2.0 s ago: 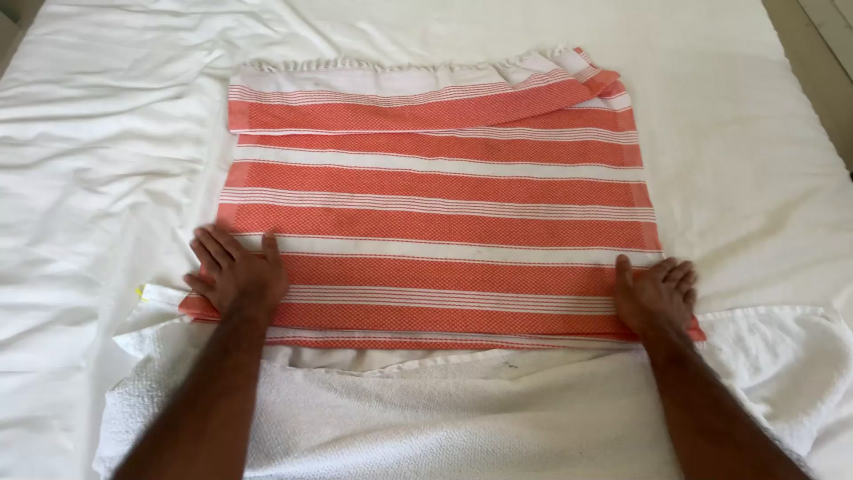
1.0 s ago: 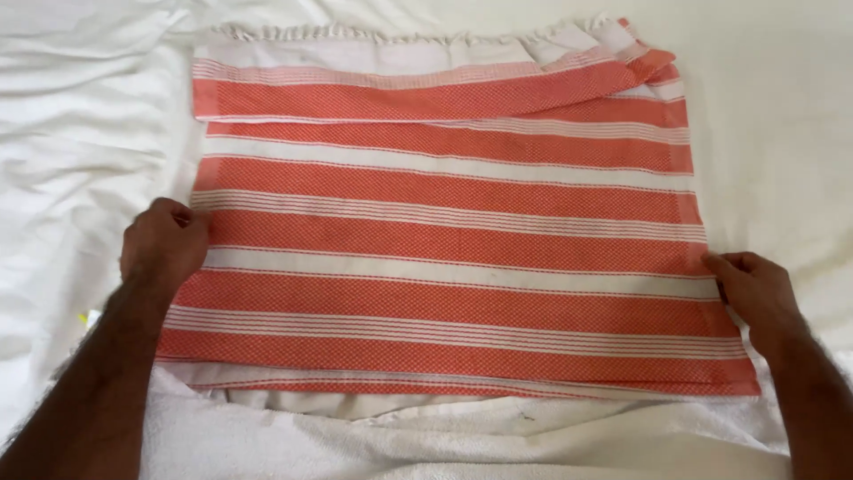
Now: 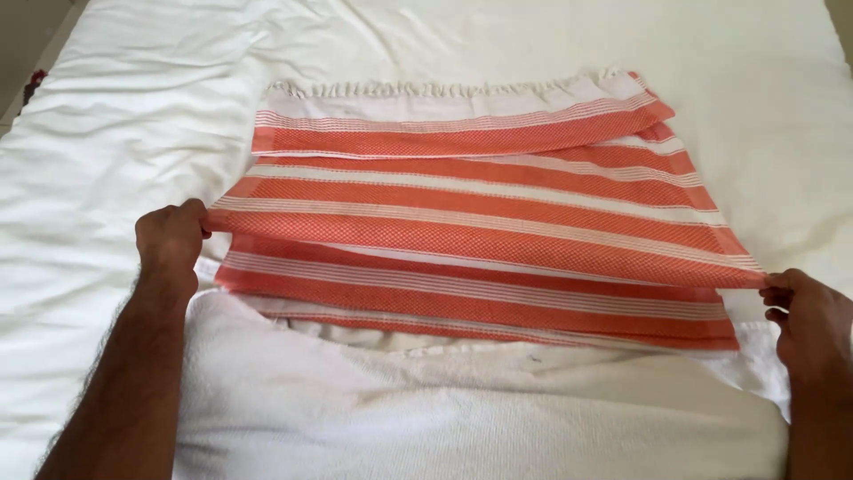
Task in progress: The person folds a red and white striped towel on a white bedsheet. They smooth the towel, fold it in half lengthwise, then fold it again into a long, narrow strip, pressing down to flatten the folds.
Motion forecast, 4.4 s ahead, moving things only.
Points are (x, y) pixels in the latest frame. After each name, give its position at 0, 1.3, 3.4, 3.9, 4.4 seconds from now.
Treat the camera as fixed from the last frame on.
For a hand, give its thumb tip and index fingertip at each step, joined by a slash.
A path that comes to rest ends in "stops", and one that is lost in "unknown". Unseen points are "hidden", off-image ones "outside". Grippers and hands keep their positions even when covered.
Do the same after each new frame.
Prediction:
red and white striped towel: (473, 211) (478, 243) (474, 164) (478, 137) (453, 149)
left hand: (202, 211)/(205, 225) (229, 237)/(216, 228) unknown
right hand: (778, 282)/(773, 282) (771, 324)/(781, 317) (666, 20)/(661, 15) (638, 29)/outside (624, 193)/(646, 163)

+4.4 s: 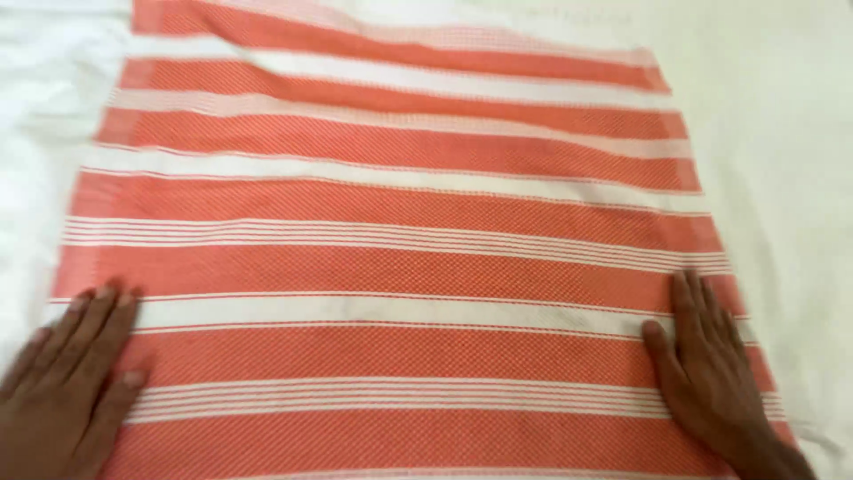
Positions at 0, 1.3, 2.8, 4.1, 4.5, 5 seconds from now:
left hand: (139, 369)/(124, 296) (176, 386)/(85, 362) (210, 392)/(148, 346) (199, 382)/(117, 354) (282, 408)/(268, 350) (205, 351)/(155, 317)
right hand: (647, 325)/(680, 273) (586, 402)/(641, 373) (378, 402)/(433, 353) (365, 429)/(416, 368) (295, 407)/(312, 349) (303, 409)/(339, 345)

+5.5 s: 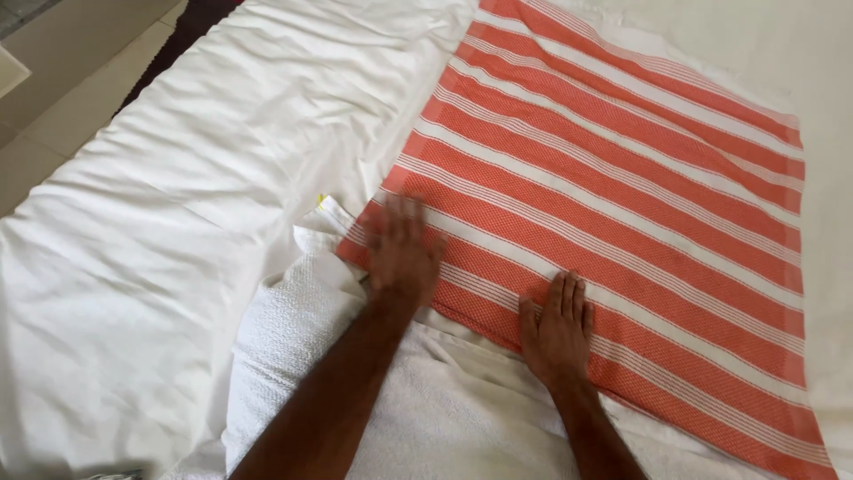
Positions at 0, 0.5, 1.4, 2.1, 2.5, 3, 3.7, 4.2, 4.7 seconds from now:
left hand: (444, 235)/(415, 195) (452, 243)/(422, 206) (473, 252)/(446, 206) (419, 227)/(365, 202) (494, 276)/(478, 234) (464, 252)/(428, 215) (450, 230)/(416, 193) (423, 234)/(374, 198) (470, 253)/(446, 208)
right hand: (523, 298)/(564, 273) (508, 298)/(547, 266) (555, 323)/(595, 289) (577, 336)/(621, 320) (590, 335)/(629, 314) (614, 335)/(658, 323) (670, 344)/(719, 334) (674, 359)/(726, 345) (688, 359)/(732, 335)

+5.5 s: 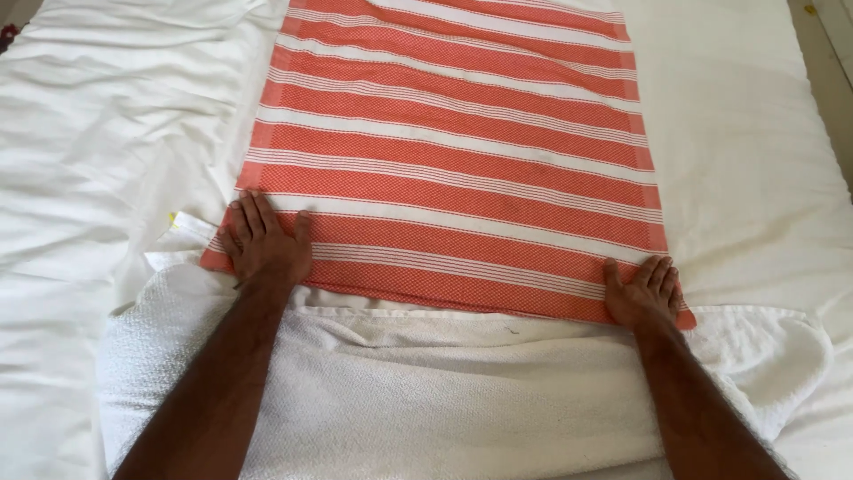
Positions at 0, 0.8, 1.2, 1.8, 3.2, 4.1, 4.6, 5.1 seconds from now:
left hand: (307, 211)/(254, 191) (318, 212)/(272, 182) (384, 244)/(365, 201) (414, 256)/(399, 210) (396, 234)/(370, 195) (432, 254)/(416, 210) (443, 262)/(440, 218) (405, 244)/(382, 202)
right hand: (608, 258)/(658, 253) (589, 250)/(636, 240) (513, 264)/(541, 228) (485, 265)/(513, 224) (501, 261)/(537, 228) (469, 270)/(486, 231) (452, 268)/(456, 228) (447, 274)/(483, 235)

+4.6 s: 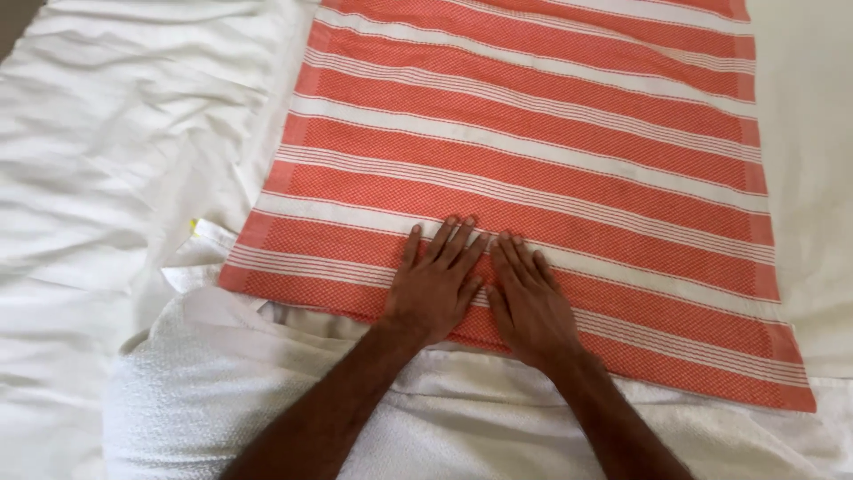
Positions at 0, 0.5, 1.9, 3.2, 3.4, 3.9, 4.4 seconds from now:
left hand: (481, 283)/(480, 232) (439, 260)/(416, 211) (384, 252)/(364, 199) (323, 204)/(278, 176) (414, 245)/(399, 198) (383, 236)/(351, 194) (385, 227)/(361, 183)
right hand: (491, 290)/(497, 244) (484, 296)/(527, 253) (446, 266)/(489, 225) (462, 262)/(502, 227) (467, 264)/(497, 224) (489, 279)/(539, 239) (535, 275)/(569, 232)

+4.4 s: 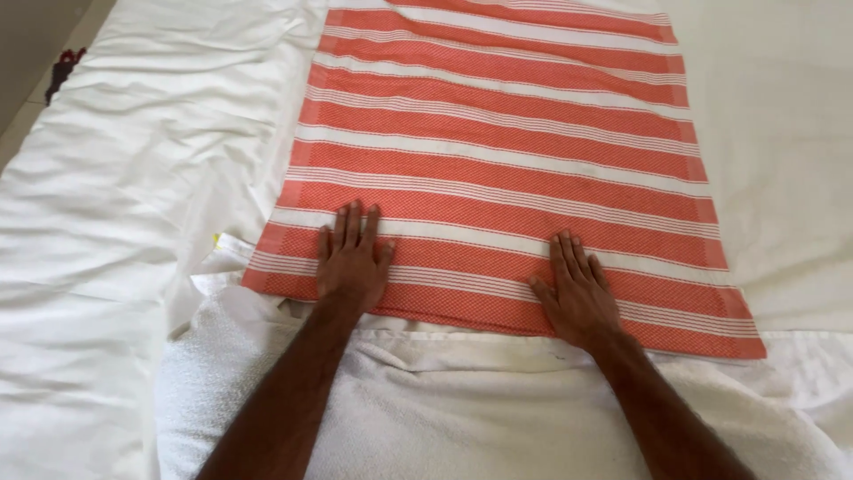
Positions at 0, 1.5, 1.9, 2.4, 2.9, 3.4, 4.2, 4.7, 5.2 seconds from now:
left hand: (393, 240)/(370, 202) (362, 216)/(327, 188) (357, 212)/(320, 182) (355, 209)/(317, 180) (429, 231)/(413, 191) (487, 251)/(486, 212) (465, 242)/(459, 201) (438, 233)/(423, 194) (403, 223)/(374, 189)
right hand: (532, 276)/(560, 237) (655, 257)/(688, 237) (671, 262)/(713, 240) (661, 252)/(708, 237) (569, 255)/(593, 222) (494, 261)/(502, 222) (492, 251)/(514, 212) (522, 249)/(546, 214) (557, 259)/(589, 227)

